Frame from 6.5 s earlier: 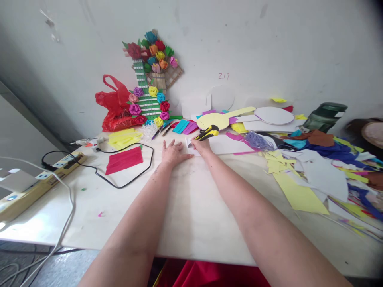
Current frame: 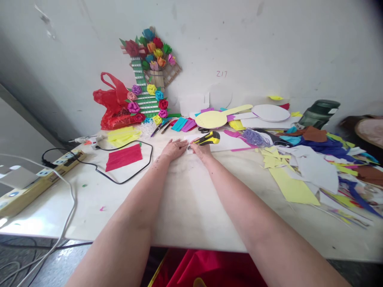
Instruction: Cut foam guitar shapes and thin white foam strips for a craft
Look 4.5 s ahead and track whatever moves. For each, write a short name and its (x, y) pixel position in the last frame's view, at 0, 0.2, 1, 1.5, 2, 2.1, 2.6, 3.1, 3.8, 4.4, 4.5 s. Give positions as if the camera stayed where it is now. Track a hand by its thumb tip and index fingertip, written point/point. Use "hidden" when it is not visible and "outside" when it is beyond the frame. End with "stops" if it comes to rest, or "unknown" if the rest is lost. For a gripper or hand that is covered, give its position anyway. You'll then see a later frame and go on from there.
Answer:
yellow and black utility knife: (207, 139) (208, 139) (208, 139) (208, 139) (210, 139) (211, 138) (220, 137) (214, 131) (210, 136) (201, 144) (199, 148)
right hand: (191, 145)/(191, 143) (192, 145)/(191, 143) (192, 144)/(192, 145) (193, 145)/(192, 145) (194, 145)/(193, 146) (194, 145)/(193, 145) (202, 141)/(200, 141) (203, 141)/(202, 142) (200, 143)/(202, 145) stops

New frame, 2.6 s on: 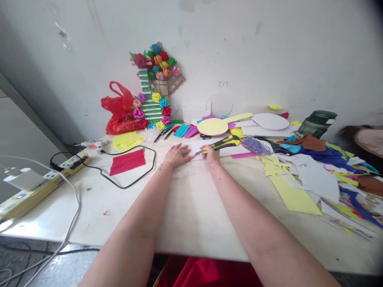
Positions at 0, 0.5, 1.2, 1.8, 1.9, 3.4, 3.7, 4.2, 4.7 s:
yellow and black utility knife: (221, 144) (216, 138) (212, 143) (203, 151) (201, 154) (209, 147) stops
thin white foam strips: hidden (187, 147) (187, 147) (187, 147) (187, 147) hidden (179, 149) (182, 149) (186, 150)
right hand: (204, 148)/(202, 148) (205, 148)/(204, 149) (202, 150)/(204, 151) (200, 149)/(205, 153) (201, 148)/(205, 150) (188, 157)/(186, 156) (188, 159)/(184, 157) (189, 157)/(183, 154) (193, 154)/(187, 151)

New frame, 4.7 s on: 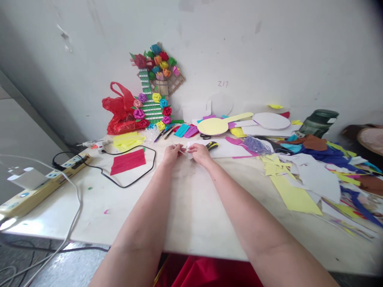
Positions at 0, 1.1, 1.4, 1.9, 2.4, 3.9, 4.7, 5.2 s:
yellow and black utility knife: (209, 147) (200, 148) (196, 143) (194, 137) (187, 136) (171, 136) (165, 137) (172, 136)
thin white foam strips: (186, 150) (183, 149) (183, 153) (184, 154) hidden (186, 152) (181, 156) (189, 149)
left hand: (181, 143)/(183, 147) (181, 155)/(182, 145) (181, 149)/(181, 143) (188, 147)/(192, 146) (195, 149)/(194, 150) (189, 149)/(181, 148) (182, 143)/(176, 144) (189, 144)/(184, 146)
right hand: (193, 154)/(187, 151) (202, 151)/(200, 146) (201, 147)/(200, 140) (195, 142)/(196, 136) (188, 137)/(189, 134) (188, 152)/(186, 152) (183, 161)/(184, 159) (189, 148)/(189, 147)

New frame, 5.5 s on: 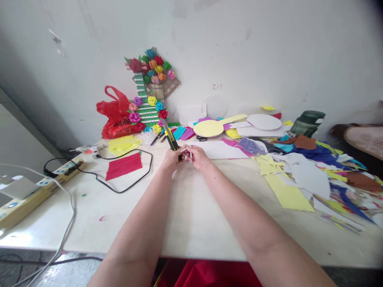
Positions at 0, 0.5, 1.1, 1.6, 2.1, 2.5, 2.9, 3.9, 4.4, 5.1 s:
yellow and black utility knife: (171, 139) (168, 140) (170, 141) (170, 140) (175, 141) (179, 141) (179, 142) (200, 143) (200, 142) (175, 138)
thin white foam strips: (187, 151) (196, 150) (201, 146) (200, 147) (202, 145) (204, 144) (205, 145) (240, 134) (255, 136) hidden
left hand: (188, 146)/(184, 151) (180, 143)/(179, 149) (182, 145)/(180, 150) (182, 145)/(180, 150) (187, 145)/(184, 150) (189, 147)/(184, 148) (189, 148)/(184, 149) (209, 152)/(205, 152) (209, 148)/(207, 149) (179, 135)/(184, 141)
right hand: (185, 147)/(186, 148) (197, 145)/(197, 143) (203, 136)/(202, 146) (200, 143)/(198, 141) (202, 141)/(201, 139) (203, 143)/(203, 139) (204, 140)/(204, 141) (237, 135)/(240, 130) (254, 139)/(254, 132) (199, 148)/(195, 144)

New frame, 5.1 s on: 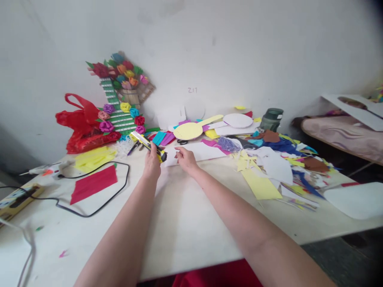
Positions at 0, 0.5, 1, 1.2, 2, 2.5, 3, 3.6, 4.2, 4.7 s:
yellow and black utility knife: (150, 147) (159, 148) (167, 146) (171, 148) (173, 151) (170, 151) (199, 140) (204, 140) (212, 147) (214, 151)
long white foam sheet: (199, 152) (199, 152) (199, 152) (199, 152) (199, 152) (199, 152) (185, 154) (180, 154) (160, 137) (157, 132)
left hand: (154, 143)/(161, 148) (160, 144)/(168, 147) (167, 146)/(175, 150) (165, 146)/(174, 152) (173, 151)/(175, 162) (169, 149)/(176, 150) (164, 154)/(160, 153) (161, 152)/(158, 155) (140, 153)/(139, 152) (149, 153)/(144, 148)
right hand: (178, 154)/(173, 149) (172, 152)/(167, 153) (169, 155)/(169, 156) (171, 153)/(172, 155) (174, 149)/(174, 157) (170, 164)/(170, 158) (198, 150)/(198, 146) (205, 148)/(206, 143) (204, 151)/(207, 146) (186, 149)/(188, 148)

